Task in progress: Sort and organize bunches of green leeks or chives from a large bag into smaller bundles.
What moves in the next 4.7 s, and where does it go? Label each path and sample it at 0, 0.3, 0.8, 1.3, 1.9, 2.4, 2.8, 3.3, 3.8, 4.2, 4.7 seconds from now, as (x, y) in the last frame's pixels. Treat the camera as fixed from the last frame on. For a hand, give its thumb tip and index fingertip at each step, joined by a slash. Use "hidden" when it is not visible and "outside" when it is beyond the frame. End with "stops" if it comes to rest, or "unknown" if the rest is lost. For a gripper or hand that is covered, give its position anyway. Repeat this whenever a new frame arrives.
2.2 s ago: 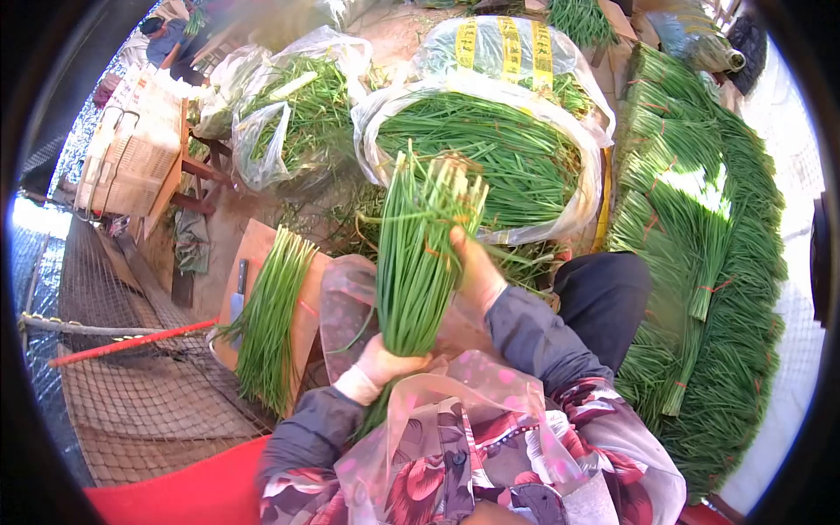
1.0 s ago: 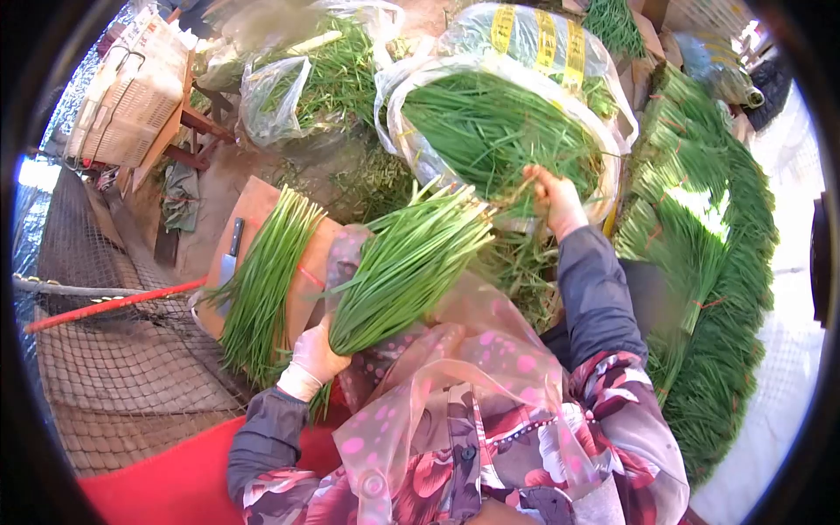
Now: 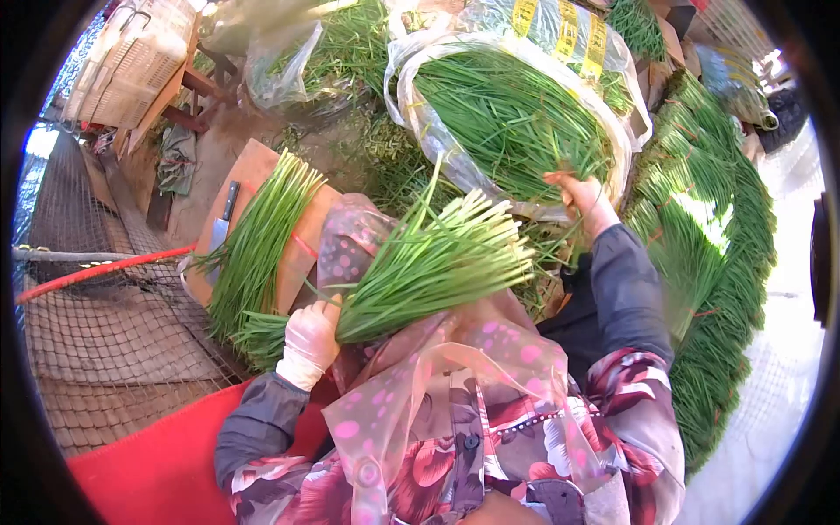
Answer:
large bunch of green chives: (413, 278) (411, 279) (413, 284) (400, 296) (379, 310) (371, 319) (405, 291) (411, 265) (423, 254) (390, 276) (393, 251)
left hand: (330, 325)/(339, 296) (332, 322)/(341, 296) (335, 320)/(343, 295) (337, 316)/(344, 297) (338, 321)/(346, 295) (345, 324)/(353, 297) (337, 317)/(342, 288) (346, 326)/(340, 291) (350, 326)/(346, 290) (361, 354)/(365, 315) (377, 359)/(382, 333)
right hand: (539, 197)/(532, 194) (541, 208)/(539, 206) (537, 218)/(532, 213) (482, 232)/(481, 225) (444, 291)/(449, 269) (391, 315)/(386, 288) (543, 160)/(545, 169) (549, 218)/(553, 212) (457, 240)/(453, 239) (623, 175)/(604, 168) (551, 167)/(546, 158)

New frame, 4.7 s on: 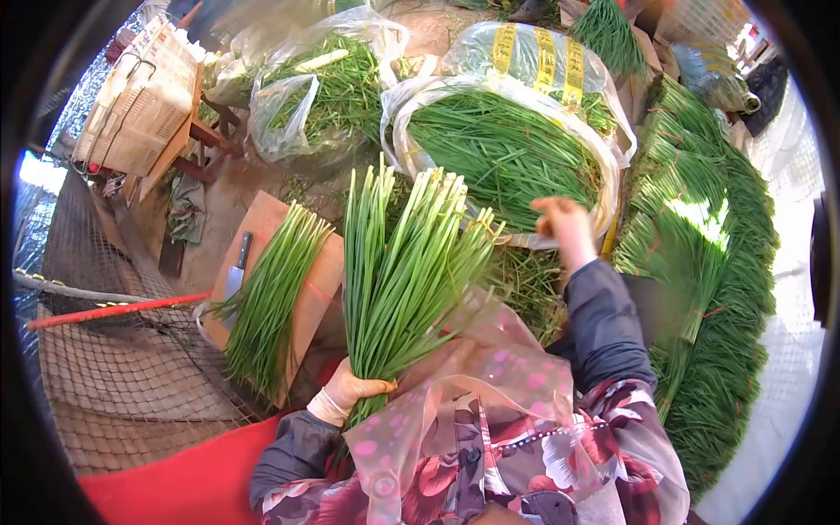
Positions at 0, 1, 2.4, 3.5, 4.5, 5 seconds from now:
left hand: (391, 387)/(395, 363) (386, 382)/(385, 352) (386, 378)/(381, 346) (379, 384)/(384, 350) (386, 383)/(389, 353) (380, 387)/(389, 371)
right hand: (537, 197)/(532, 189) (474, 247)/(474, 213) (454, 263)/(458, 220) (532, 256)/(533, 229) (556, 199)/(548, 198) (476, 299)/(473, 277)

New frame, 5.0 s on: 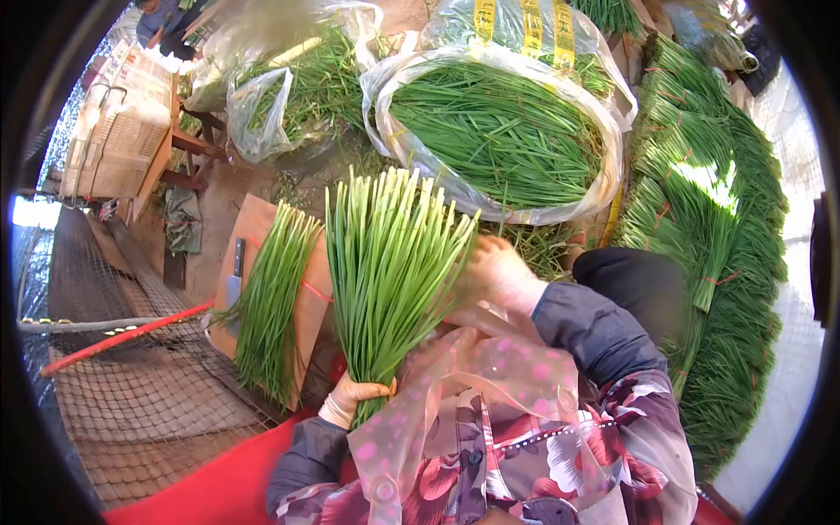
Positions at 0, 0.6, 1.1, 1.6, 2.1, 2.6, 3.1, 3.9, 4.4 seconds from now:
large bunch of green chives: (390, 278) (381, 281) (389, 282) (385, 273) (391, 294) (383, 298) (389, 304) (398, 289) (406, 300)
left hand: (383, 393)/(391, 375) (382, 395)/(392, 388) (388, 394)/(399, 384) (380, 400)/(392, 382) (380, 393)/(386, 369) (386, 395)/(390, 364) (386, 398)/(387, 360) (398, 392)/(390, 360) (399, 383)/(390, 354)
right hand: (477, 290)/(472, 267) (499, 293)/(483, 235) (499, 243)/(494, 236) (448, 218)/(451, 188) (519, 227)/(520, 201) (440, 272)/(448, 253) (547, 257)/(551, 243) (555, 248)/(551, 250) (454, 254)/(458, 210)

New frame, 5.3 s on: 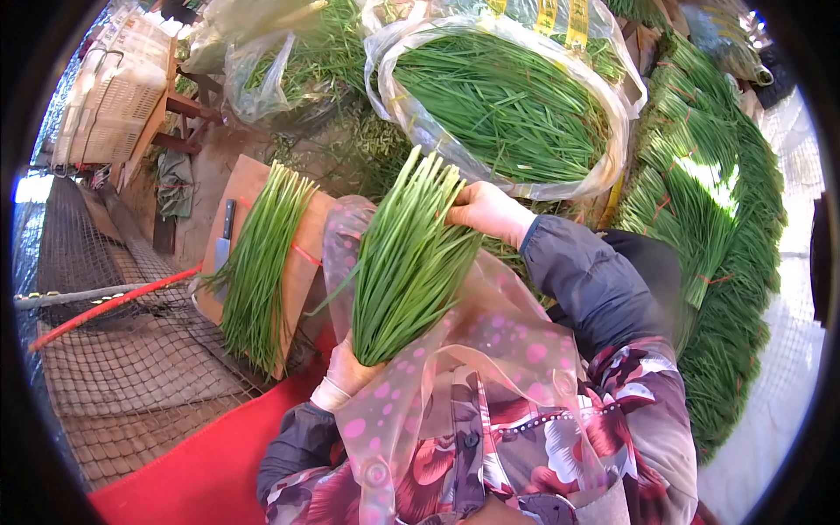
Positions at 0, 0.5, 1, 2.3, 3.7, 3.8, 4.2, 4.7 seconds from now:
large bunch of green chives: (407, 262) (402, 260) (402, 265) (508, 229) (411, 280) (410, 278) (403, 282) (402, 285)
left hand: (389, 350)/(374, 320) (387, 362)/(379, 325) (386, 369)/(385, 330) (438, 318)/(444, 295) (345, 349)/(342, 325) (350, 350)/(340, 323) (348, 351)/(337, 323) (354, 357)/(339, 315)
right hand: (445, 212)/(440, 211) (564, 232)/(565, 206) (566, 236)/(568, 221) (566, 160)/(492, 141) (482, 194)/(490, 180) (465, 214)/(476, 189) (451, 219)/(459, 202) (451, 207)/(451, 198)

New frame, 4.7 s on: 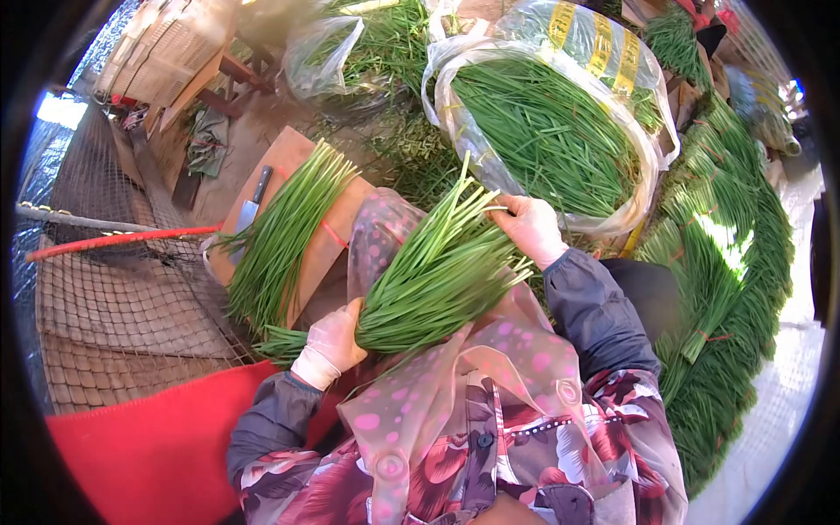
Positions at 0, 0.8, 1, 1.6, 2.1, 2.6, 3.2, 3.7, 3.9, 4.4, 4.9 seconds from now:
large bunch of green chives: (430, 278) (434, 284) (436, 285) (435, 288) (434, 292) (431, 276) (428, 276) (420, 269) (421, 265) (417, 218) (278, 152)
left hand: (367, 339)/(363, 295) (362, 331)/(358, 301) (360, 328)/(358, 303) (353, 332)/(358, 300) (359, 337)/(358, 302) (376, 337)/(363, 299) (381, 334)/(366, 303) (381, 334)/(364, 299) (381, 332)/(367, 299) (355, 295)/(355, 254) (234, 258)/(223, 211)
right hand: (492, 215)/(492, 207) (471, 213)/(458, 201) (475, 204)/(470, 207) (533, 222)/(535, 212) (496, 235)/(493, 235) (496, 262)/(504, 248) (554, 232)/(552, 213) (531, 207)/(535, 200) (501, 234)/(498, 205) (457, 299)/(445, 280) (237, 180)/(237, 180)

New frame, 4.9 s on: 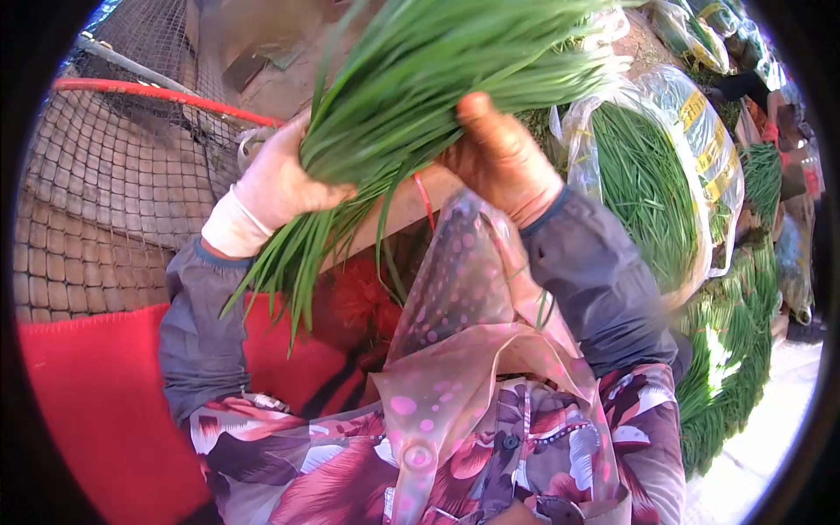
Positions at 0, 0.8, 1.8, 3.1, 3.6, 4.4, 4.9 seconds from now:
large bunch of green chives: (420, 85) (376, 179) (363, 193) stops
few loose chive stalks: hidden (555, 253) (570, 172) (297, 151) hidden hidden hidden
left hand: (352, 199)/(354, 126) (322, 174)/(310, 131) (481, 155)/(470, 113) (409, 167)/(414, 149) (425, 181)/(406, 149) stops
right hand: (449, 110)/(410, 100) (594, 240)/(583, 265) (573, 149)/(560, 163) (323, 175)/(334, 156) (315, 41)/(312, 49) outside (457, 117)/(470, 114)

